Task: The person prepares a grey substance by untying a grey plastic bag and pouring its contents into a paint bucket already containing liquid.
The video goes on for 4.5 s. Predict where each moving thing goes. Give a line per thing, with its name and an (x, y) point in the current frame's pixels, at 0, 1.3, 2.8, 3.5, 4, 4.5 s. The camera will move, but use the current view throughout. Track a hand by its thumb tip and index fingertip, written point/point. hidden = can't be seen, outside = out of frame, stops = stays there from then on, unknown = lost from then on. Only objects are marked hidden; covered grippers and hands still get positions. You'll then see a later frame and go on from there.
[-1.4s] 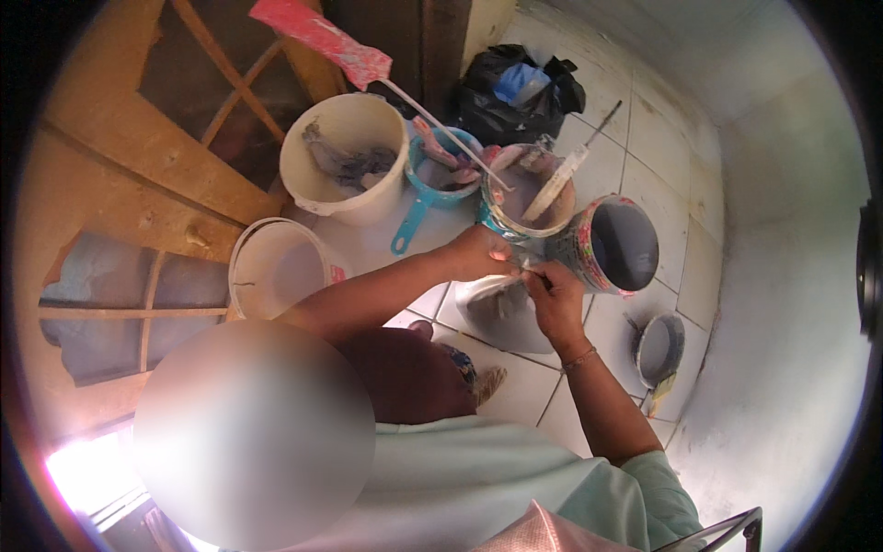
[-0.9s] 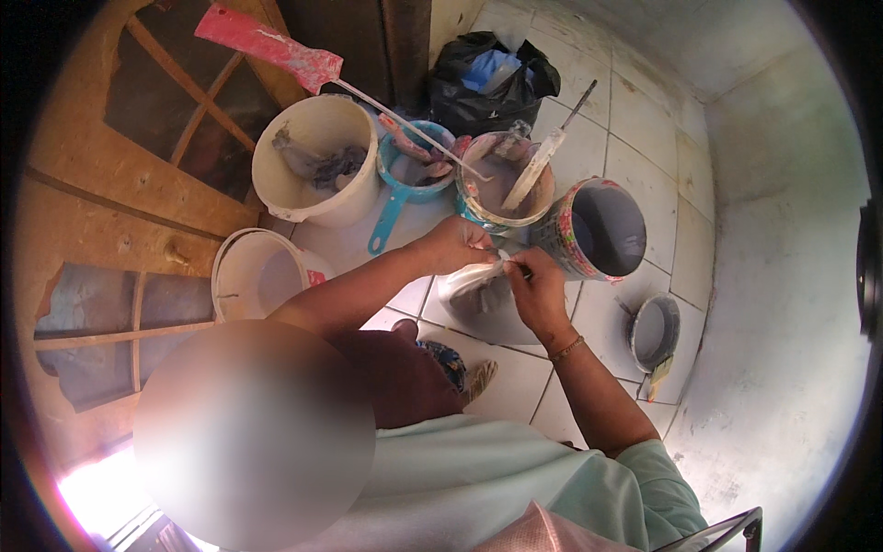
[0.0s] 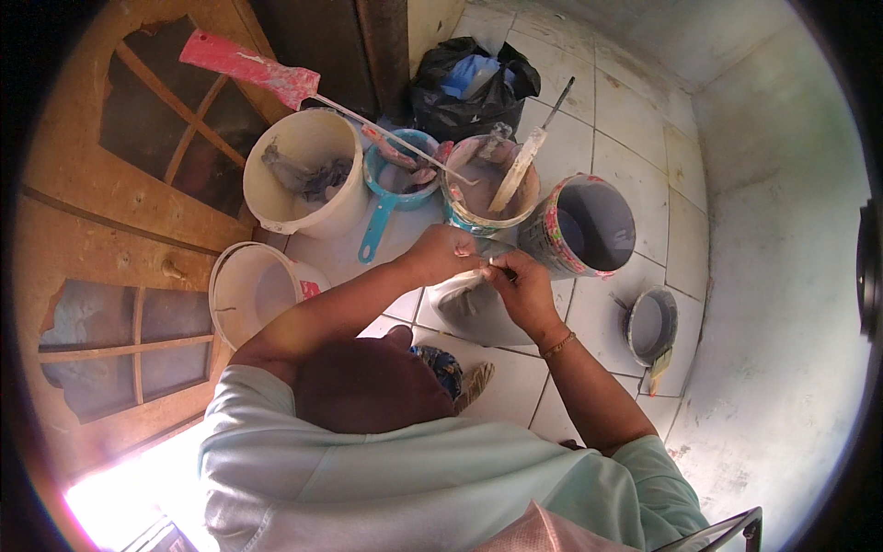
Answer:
grey filled plastic bag: (472, 301) (475, 304) (497, 319) (525, 310) (520, 322) (519, 323)
left hand: (480, 265)/(470, 260) (481, 270)/(467, 260) (500, 281)/(484, 281) (531, 252)/(521, 254) (547, 273)/(539, 261) (552, 271)/(536, 262)
right hand: (490, 271)/(496, 271) (488, 274)/(494, 275) (508, 294)/(515, 287) (552, 267)/(554, 266) (551, 285)/(555, 286) (553, 278)/(556, 282)

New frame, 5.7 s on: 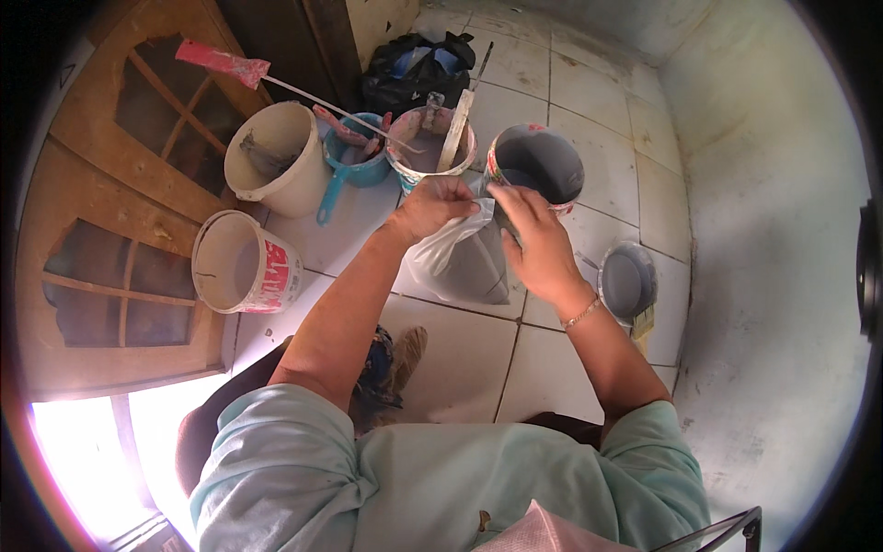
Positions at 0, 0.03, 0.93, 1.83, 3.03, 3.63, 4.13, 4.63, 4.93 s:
grey filled plastic bag: (459, 259) (458, 259) (458, 265) (455, 270) (422, 302) (435, 299) (419, 302) (414, 298) (414, 291)
left hand: (476, 208)/(472, 205) (476, 210)/(472, 206) (472, 217)/(469, 212) (474, 219)/(469, 213) (479, 230)/(483, 211) (463, 263)/(462, 245) (455, 267)/(454, 257) (422, 259)/(421, 251) (289, 197)/(283, 183)
right hand: (510, 231)/(505, 191) (509, 235)/(498, 193) (482, 262)/(493, 245) (472, 258)/(492, 255) (446, 252)/(445, 272) (461, 245)/(466, 260) (463, 270)/(461, 257) (478, 268)/(477, 266) (475, 277)/(477, 274)

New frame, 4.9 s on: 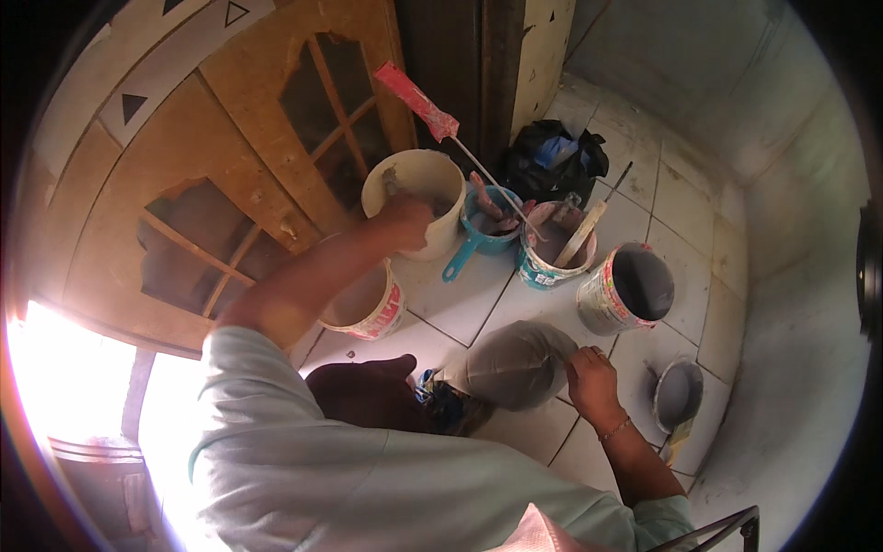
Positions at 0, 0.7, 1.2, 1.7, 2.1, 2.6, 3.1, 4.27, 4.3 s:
grey filled plastic bag: (516, 364) (511, 362) (511, 360) (512, 361) (514, 362) (508, 368) (522, 370) (535, 372) (535, 372)
crumpled grey plastic scrap: (397, 190) (397, 190) (416, 228) (380, 205) (397, 216) stops
left hand: (425, 245)/(420, 230) (426, 219)/(428, 215) (401, 243)/(405, 230) (406, 211)/(402, 205) (433, 212)/(433, 204) (529, 364)/(547, 339) (559, 354)/(557, 347) (574, 343)/(565, 340) (575, 342)/(566, 339)
right hand: (571, 367)/(573, 364) (569, 367)/(572, 363) (570, 369)/(573, 363) (571, 367)/(573, 361) (568, 368)/(571, 364) (563, 359)/(566, 356) (572, 351)/(574, 346) (586, 344)/(586, 342) (586, 345)/(587, 343)

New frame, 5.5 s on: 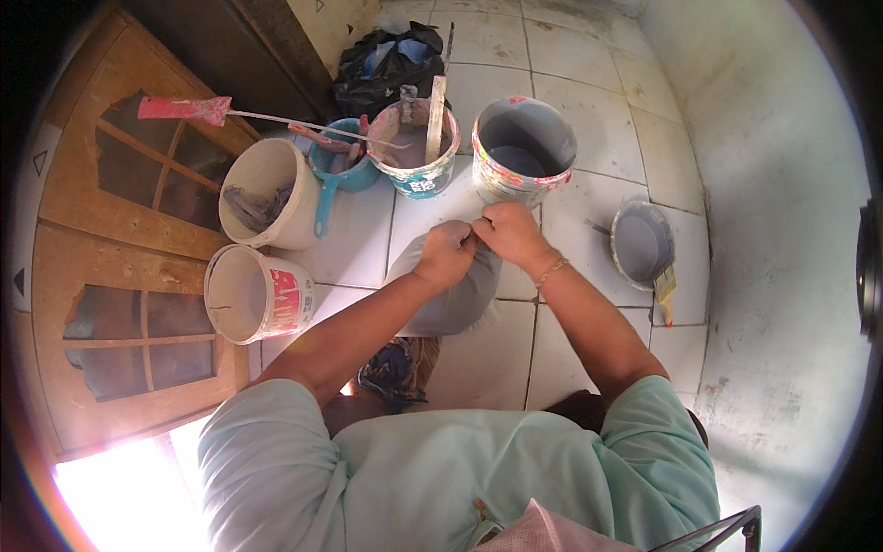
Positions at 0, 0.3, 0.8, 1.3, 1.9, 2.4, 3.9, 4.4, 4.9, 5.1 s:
right hand: (479, 225)/(492, 229) (490, 240)/(496, 236) (485, 231)/(494, 237) (484, 235)/(492, 242) (490, 241)/(496, 235) (485, 237)/(491, 245) (485, 241)/(494, 239) (609, 188)/(610, 191) (569, 239)/(580, 219) (560, 249)/(572, 230)

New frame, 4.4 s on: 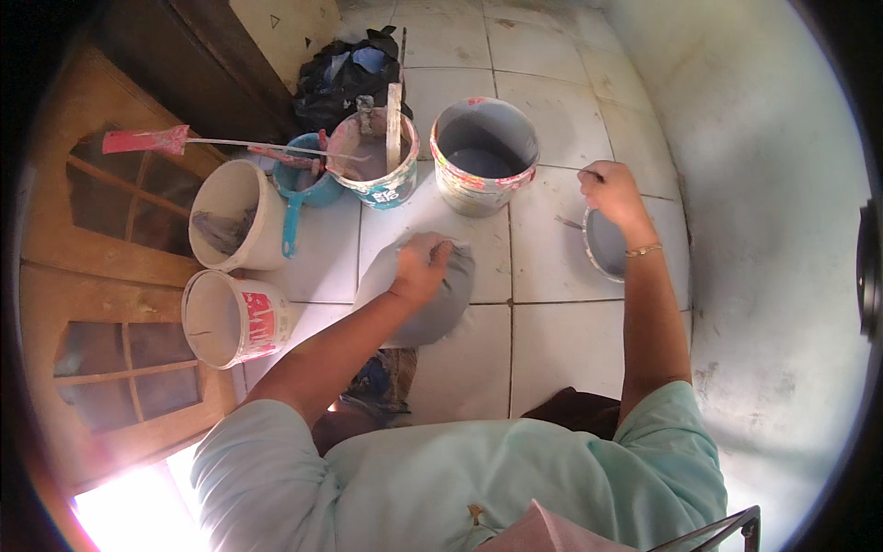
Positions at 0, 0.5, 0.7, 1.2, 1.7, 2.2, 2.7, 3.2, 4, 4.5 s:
paint-covered knife: (366, 117) (366, 117) (366, 117) (366, 117) (366, 117) (366, 117) (373, 121) (378, 97) (420, 166) (406, 159)
left hand: (449, 246)/(444, 242) (443, 249)/(438, 250) (449, 248)/(442, 249) (457, 247)/(455, 250) (455, 242)/(454, 244) (461, 244)/(460, 245) (461, 243)/(460, 246) (465, 244)/(466, 243) (456, 247)/(456, 248) (454, 244)/(453, 244)
right hand: (579, 182)/(579, 186) (543, 237)/(553, 216) (534, 248)/(546, 227) (493, 248)/(488, 242) (489, 261)/(484, 238) (404, 120)/(395, 105) (381, 111)/(375, 103) (404, 58)/(414, 58) (456, 187)/(459, 175) (444, 189)/(449, 174)

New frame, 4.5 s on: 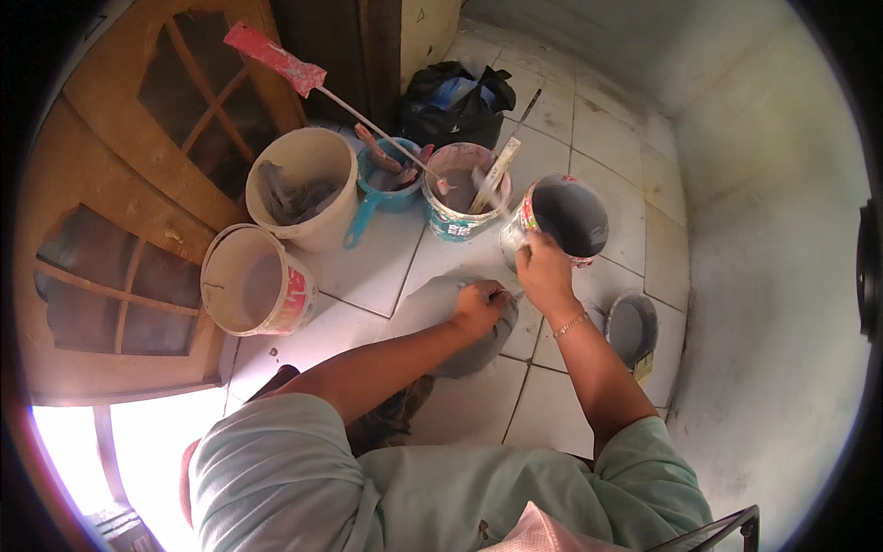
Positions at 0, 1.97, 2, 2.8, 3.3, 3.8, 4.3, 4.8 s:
paint-covered knife: (499, 207) (531, 320) (531, 320) (523, 315) (508, 304) (503, 295) (498, 288) (503, 285)
left hand: (507, 296)/(504, 295) (503, 284)/(499, 286) (503, 284)/(499, 286) (498, 284)/(495, 281) (488, 277)/(487, 273) (485, 271)/(481, 269) (481, 268)/(476, 266) (483, 265)/(474, 258)
right hand: (525, 247)/(530, 235) (550, 360)/(559, 360) (550, 359)/(559, 359) (534, 353)/(543, 353) (516, 340)/(525, 342) (509, 328)/(518, 331) (506, 315)/(517, 322) (508, 316)/(518, 323)

